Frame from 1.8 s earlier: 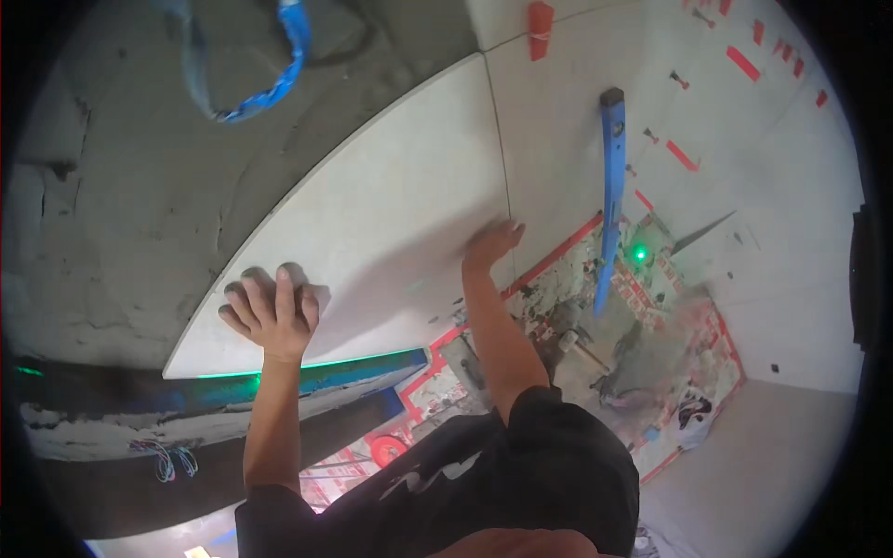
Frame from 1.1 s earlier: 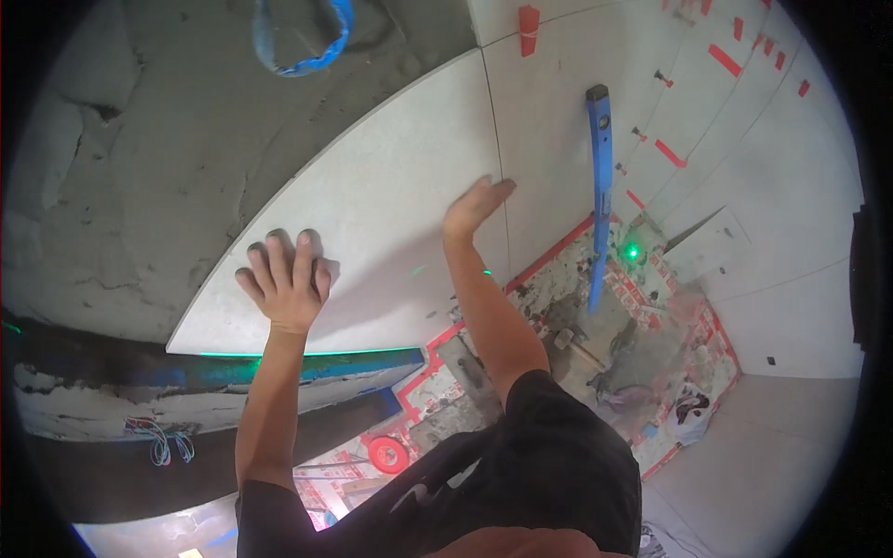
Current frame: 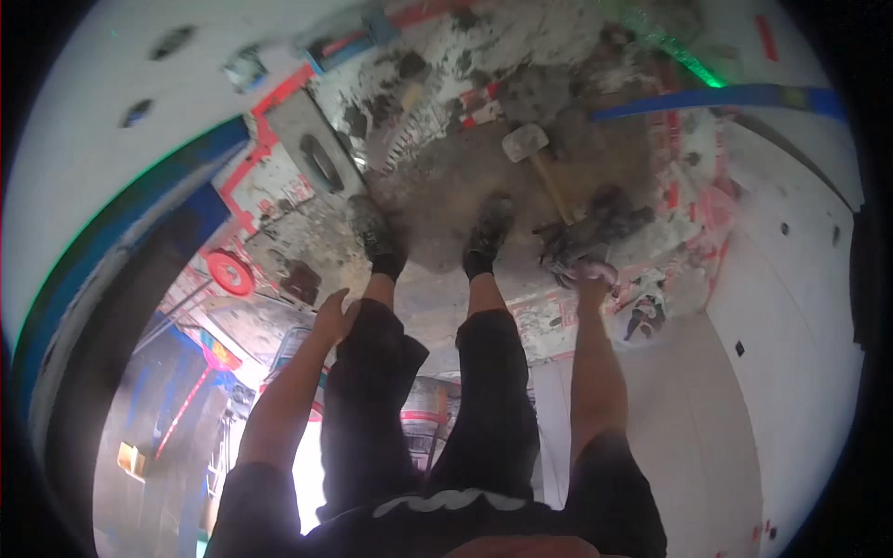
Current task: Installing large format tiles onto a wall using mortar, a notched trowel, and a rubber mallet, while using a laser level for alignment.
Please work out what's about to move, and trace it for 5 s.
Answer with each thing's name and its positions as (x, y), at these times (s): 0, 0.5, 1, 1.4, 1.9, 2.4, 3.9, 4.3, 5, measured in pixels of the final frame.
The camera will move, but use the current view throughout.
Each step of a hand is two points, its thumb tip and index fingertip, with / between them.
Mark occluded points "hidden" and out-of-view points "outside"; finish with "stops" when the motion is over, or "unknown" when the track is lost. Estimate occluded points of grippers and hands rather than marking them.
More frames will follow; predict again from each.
handheld tile vibrator: (593, 237) (547, 257) (476, 400) (275, 402) hidden hidden hidden (591, 396) (595, 363)
left hand: (330, 309)/(317, 297) (292, 316)/(286, 305) (387, 418)/(393, 365) unknown
right hand: (550, 263)/(568, 261) (569, 272)/(556, 265) (515, 499)/(484, 458) (402, 511)/(427, 449) unknown

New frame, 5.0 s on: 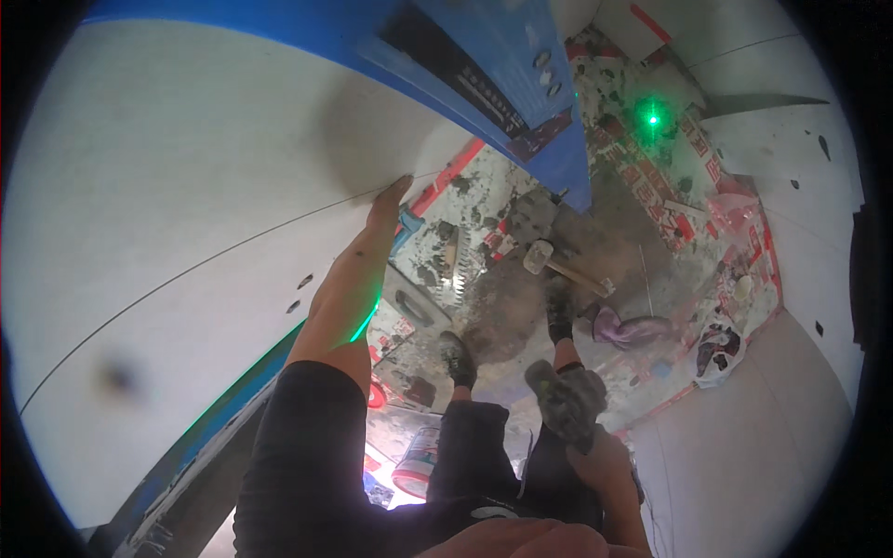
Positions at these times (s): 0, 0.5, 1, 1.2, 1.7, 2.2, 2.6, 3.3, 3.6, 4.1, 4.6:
handheld tile vibrator: (569, 409) (493, 246) (406, 222) (400, 223) (408, 221) (409, 210) (393, 216) (392, 220) (389, 216) (446, 258) (473, 269)
left hand: (387, 182)/(405, 172) (444, 194)/(439, 169) (385, 252)/(385, 265) (385, 250)/(383, 258) (400, 248)/(394, 248) (407, 236)/(402, 240) (371, 246)/(375, 253) (391, 250)/(387, 255) (388, 240)/(381, 241) (353, 214)/(346, 182) (428, 199)/(431, 179)
right hand: (571, 446)/(592, 430) (490, 280)/(496, 273) (441, 218)/(430, 203) (438, 216)/(429, 205) (448, 214)/(440, 204) (450, 200)/(441, 192) (425, 216)/(412, 189) (423, 227)/(418, 207) (417, 221)/(412, 199) (469, 256)/(465, 248) (499, 279)/(497, 271)

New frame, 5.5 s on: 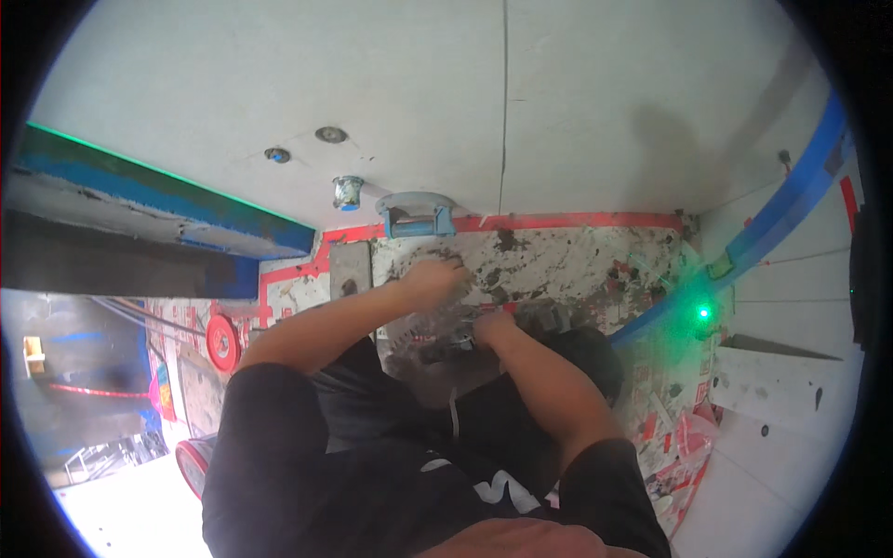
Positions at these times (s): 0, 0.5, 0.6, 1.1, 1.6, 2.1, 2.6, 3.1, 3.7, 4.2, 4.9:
handheld tile vibrator: (446, 328) (430, 360) (431, 359) (453, 362) hidden hidden hidden hidden hidden hidden hidden
left hand: (452, 291)/(463, 276) (357, 311)/(356, 300) (305, 313)/(305, 310) (317, 389)/(322, 385) (339, 246)/(336, 251) (346, 240)/(337, 243) (345, 238)/(344, 235) (349, 239)/(349, 242) stops
right hand: (485, 345)/(485, 337) (475, 348)/(472, 343) (476, 345)/(474, 341) (488, 350)/(480, 347) (441, 253)/(433, 231) (429, 245)/(432, 223) (410, 249)/(422, 240) (421, 248)/(429, 234) (418, 249)/(431, 238) (432, 246)/(439, 238) (422, 243)/(432, 234)

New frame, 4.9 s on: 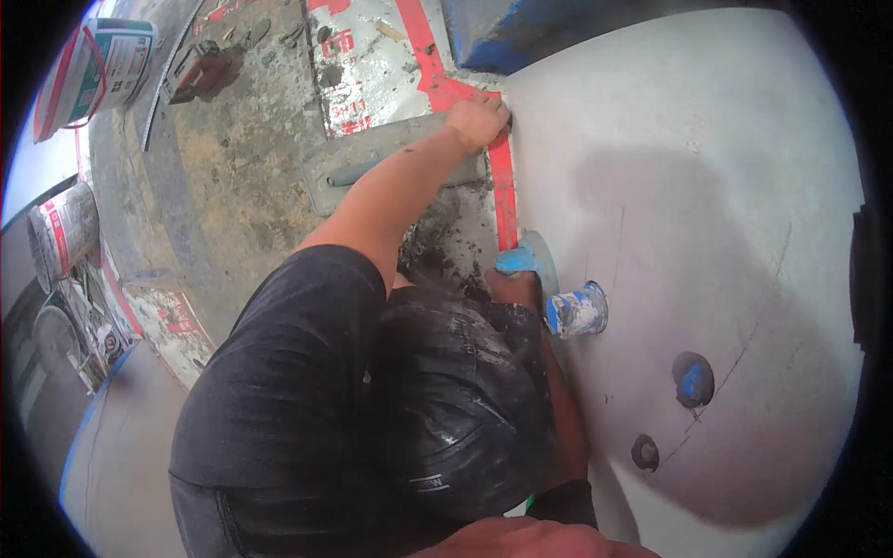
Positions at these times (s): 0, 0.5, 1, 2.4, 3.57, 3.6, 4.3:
left hand: (488, 127)/(493, 114) (491, 135)/(495, 126) (493, 133)/(497, 123) (309, 207)/(310, 195) (395, 178)/(393, 182) (389, 183)/(387, 184) (436, 218)/(430, 210)
right hand: (489, 271)/(500, 283) (491, 261)/(504, 273) (489, 267)/(503, 277) (474, 321)/(486, 315) (460, 324)/(459, 321) (459, 323)/(459, 320) (479, 320)/(483, 311)

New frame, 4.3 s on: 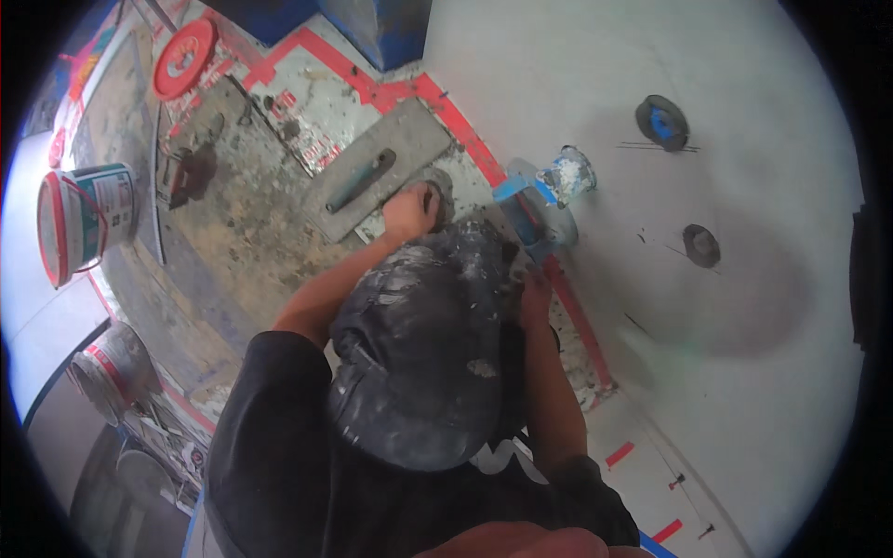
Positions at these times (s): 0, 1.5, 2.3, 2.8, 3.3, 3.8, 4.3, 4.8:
left hand: (435, 200)/(427, 197) (506, 184)/(504, 176) (434, 105)/(429, 95) (446, 110)/(435, 97) (418, 122)/(406, 111) (440, 109)/(432, 100) (445, 106)/(438, 99) (444, 107)/(438, 103)
right hand: (521, 277)/(522, 269) (496, 215)/(514, 203) (457, 142)/(471, 137) (458, 141)/(472, 137) (461, 143)/(469, 140) (460, 146)/(470, 140) stops

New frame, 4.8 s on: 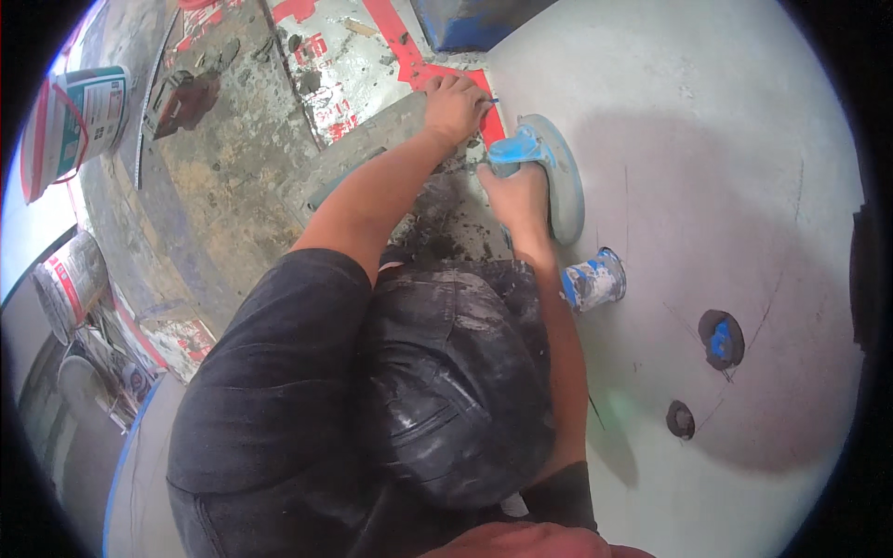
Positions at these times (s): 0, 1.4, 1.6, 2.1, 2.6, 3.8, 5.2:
flat notched trowel: (363, 160) (363, 160) (363, 160) (363, 160) (363, 160) (363, 160) (309, 175)
left hand: (485, 107)/(481, 100) (483, 110)/(483, 105) (485, 111)/(484, 107) (481, 109)/(482, 104) (483, 105)/(482, 100) (487, 109)/(486, 103) (407, 159)/(415, 126)
right hand: (484, 168)/(498, 166) (492, 178)/(506, 176) (490, 179)/(507, 177) (483, 179)/(495, 178) (486, 175)/(497, 175) (492, 183)/(506, 174) (506, 159)/(515, 165)

